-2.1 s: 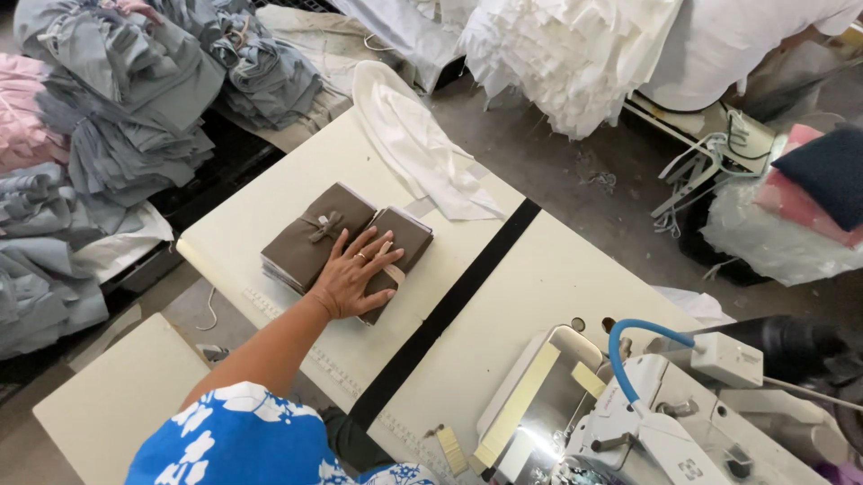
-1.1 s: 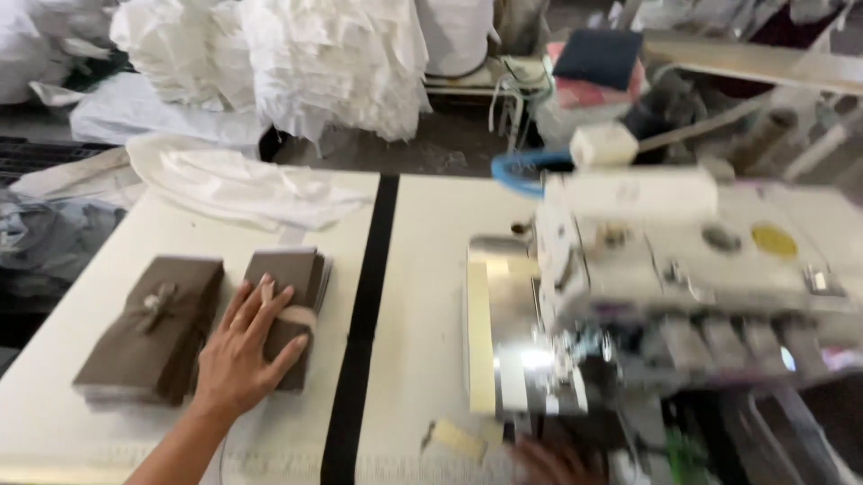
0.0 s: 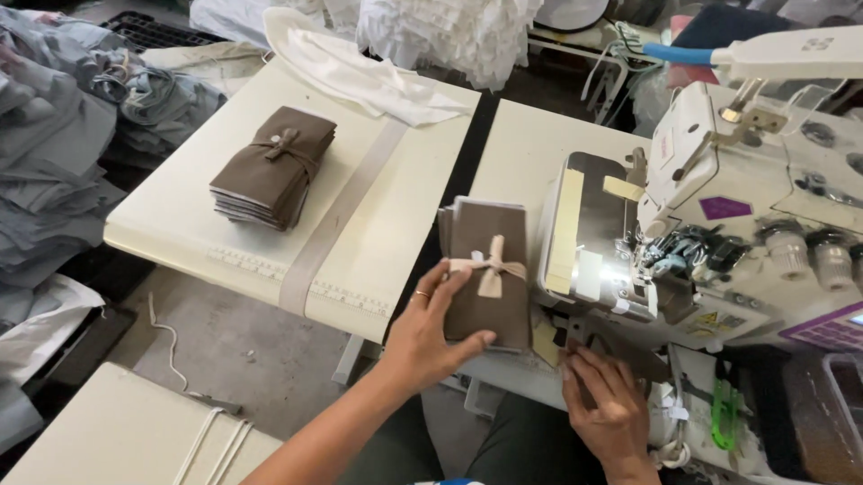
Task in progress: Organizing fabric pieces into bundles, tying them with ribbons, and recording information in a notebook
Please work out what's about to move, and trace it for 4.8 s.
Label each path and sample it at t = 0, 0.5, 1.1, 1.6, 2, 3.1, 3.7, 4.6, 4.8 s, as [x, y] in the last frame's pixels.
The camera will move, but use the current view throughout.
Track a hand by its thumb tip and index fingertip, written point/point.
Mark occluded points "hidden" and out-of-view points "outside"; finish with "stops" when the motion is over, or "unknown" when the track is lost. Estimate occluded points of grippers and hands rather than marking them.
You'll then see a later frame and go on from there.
beige ribbon: [494, 265] [504, 277] [509, 286] [498, 292] [485, 282] [488, 284] [489, 286] [477, 270] [516, 335]
left hand: [489, 336]/[467, 272] [373, 219]/[337, 181] [506, 276]/[506, 271] [486, 279]/[487, 278] [478, 272]/[480, 274] [481, 268]/[476, 270] [484, 274]/[478, 280] [435, 239]/[442, 241] [453, 262]/[442, 238]
right hand: [567, 369]/[570, 361] [562, 379]/[559, 350] [510, 320]/[509, 296] [510, 320]/[507, 303] [494, 294]/[499, 285] [505, 297]/[504, 292] [495, 296]/[496, 294] [512, 320]/[510, 291] [511, 323]/[519, 308]

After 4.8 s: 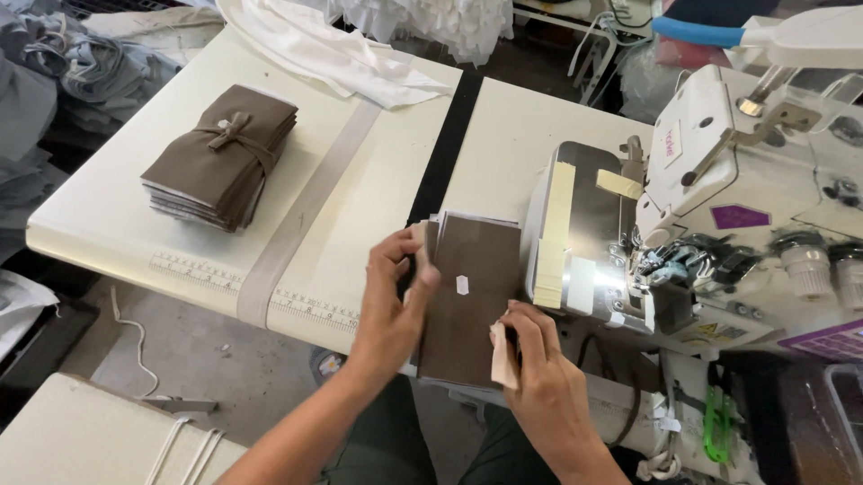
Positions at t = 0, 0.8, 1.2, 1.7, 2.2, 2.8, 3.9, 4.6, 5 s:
beige ribbon: [502, 353] [427, 270] stops
left hand: [431, 274]/[419, 245] [554, 336]/[531, 265] [555, 318]/[547, 262] [553, 310]/[552, 266] [554, 309]/[554, 265] [554, 310]/[555, 265] [551, 311]/[558, 265] [541, 292]/[556, 265] [540, 292]/[548, 273]
right hand: [497, 339]/[505, 322] [596, 316]/[600, 284] [578, 275]/[583, 244] [579, 261]/[576, 245] [578, 262]/[577, 257] [584, 274]/[586, 270] [582, 286]/[580, 268] [590, 287]/[559, 248] [539, 329]/[557, 273]

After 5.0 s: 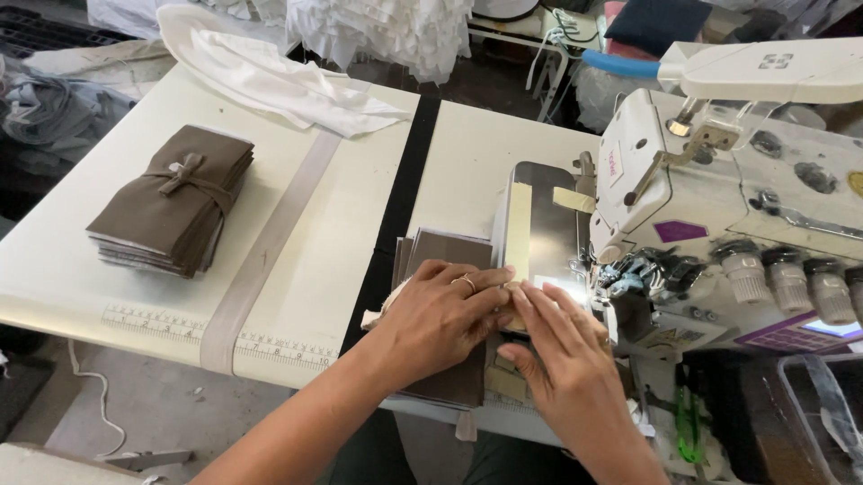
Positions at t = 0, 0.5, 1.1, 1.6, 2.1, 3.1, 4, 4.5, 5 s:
left hand: [503, 314]/[510, 294] [478, 303]/[518, 286] [498, 298]/[514, 285] [505, 303]/[517, 285] [431, 275]/[448, 233] [426, 322]/[429, 269] [425, 291]/[425, 285] [412, 290]/[425, 280] [414, 286]/[420, 287]
right hand: [505, 351]/[517, 294] [507, 345]/[515, 310] [503, 351]/[507, 312] [499, 358]/[508, 317] [502, 379]/[512, 332] [428, 392]/[430, 367] [430, 398]/[430, 367] stops

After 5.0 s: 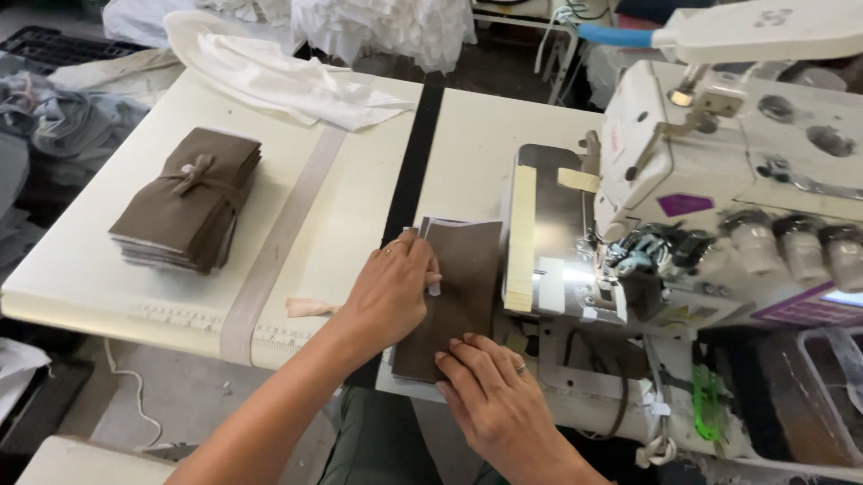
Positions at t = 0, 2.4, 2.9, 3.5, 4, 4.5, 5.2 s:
small white sticker: [434, 286] hidden hidden outside outside outside [170, 440]
black spiral notebook with astronaut cover: hidden outside outside [715, 421] [378, 392] [278, 373] [236, 376]
right hand: [440, 386]/[440, 355] outside outside outside/[831, 458] [496, 410]/[510, 364] [342, 453]/[367, 378] [314, 444]/[277, 400]

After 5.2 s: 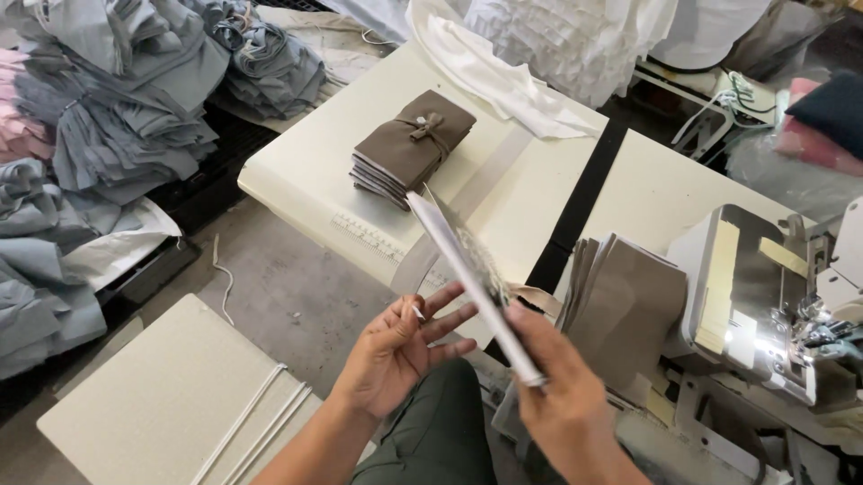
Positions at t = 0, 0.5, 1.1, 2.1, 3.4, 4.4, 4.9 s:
small white sticker: [418, 313] [428, 309] [404, 301] [512, 295] [459, 298] [471, 325] [470, 328]
black spiral notebook with astronaut cover: [477, 286] [524, 227] [456, 270] [552, 244] [532, 251] [528, 255] [529, 257]
left hand: [417, 309]/[420, 320] [425, 306]/[423, 316] [402, 295]/[399, 304] [502, 285]/[497, 293] [447, 286]/[444, 301] [458, 318]/[455, 329] [458, 320]/[454, 330]
right hand: [512, 365]/[520, 314] [548, 310]/[569, 284] [504, 337]/[515, 284] [601, 319]/[618, 260] [612, 301]/[626, 270] [601, 328]/[604, 296] [595, 332]/[617, 283]

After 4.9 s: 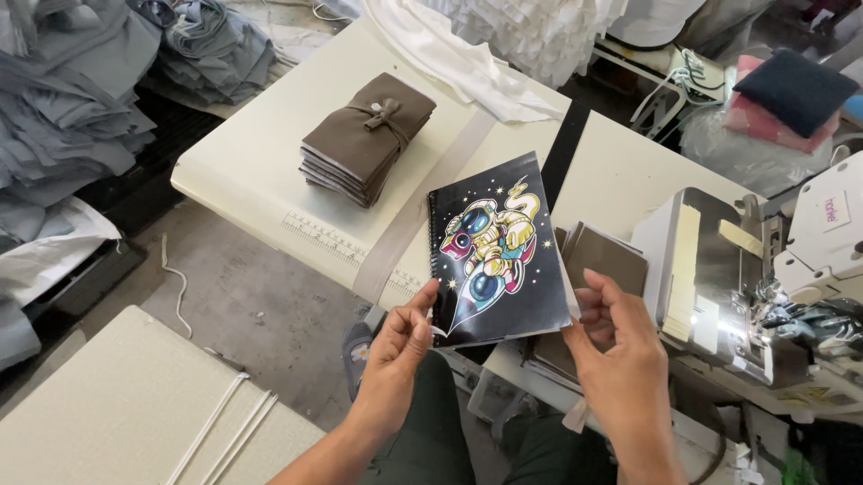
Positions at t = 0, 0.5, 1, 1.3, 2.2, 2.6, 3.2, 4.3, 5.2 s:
small white sticker: [438, 331] [437, 331] [437, 329] [427, 325] [272, 297] [304, 304] [346, 312] [362, 219] [369, 222]
black spiral notebook with astronaut cover: [496, 253] [499, 253] [501, 251] [496, 247] [437, 262] [434, 262] [434, 262] [447, 262] [454, 260]
left hand: [425, 324]/[421, 334] [425, 324]/[421, 335] [426, 322]/[422, 333] [420, 320]/[411, 334] [263, 298]/[262, 309] [301, 319]/[310, 326] [301, 316]/[320, 311] [353, 246]/[356, 224] [358, 247]/[364, 224]
right hand: [566, 326]/[586, 275] [577, 340]/[590, 293] [579, 325]/[576, 291] [550, 306]/[553, 275] [414, 317]/[396, 291] [354, 337]/[351, 307] [364, 313]/[360, 312] [372, 220]/[377, 227] [369, 223]/[377, 230]

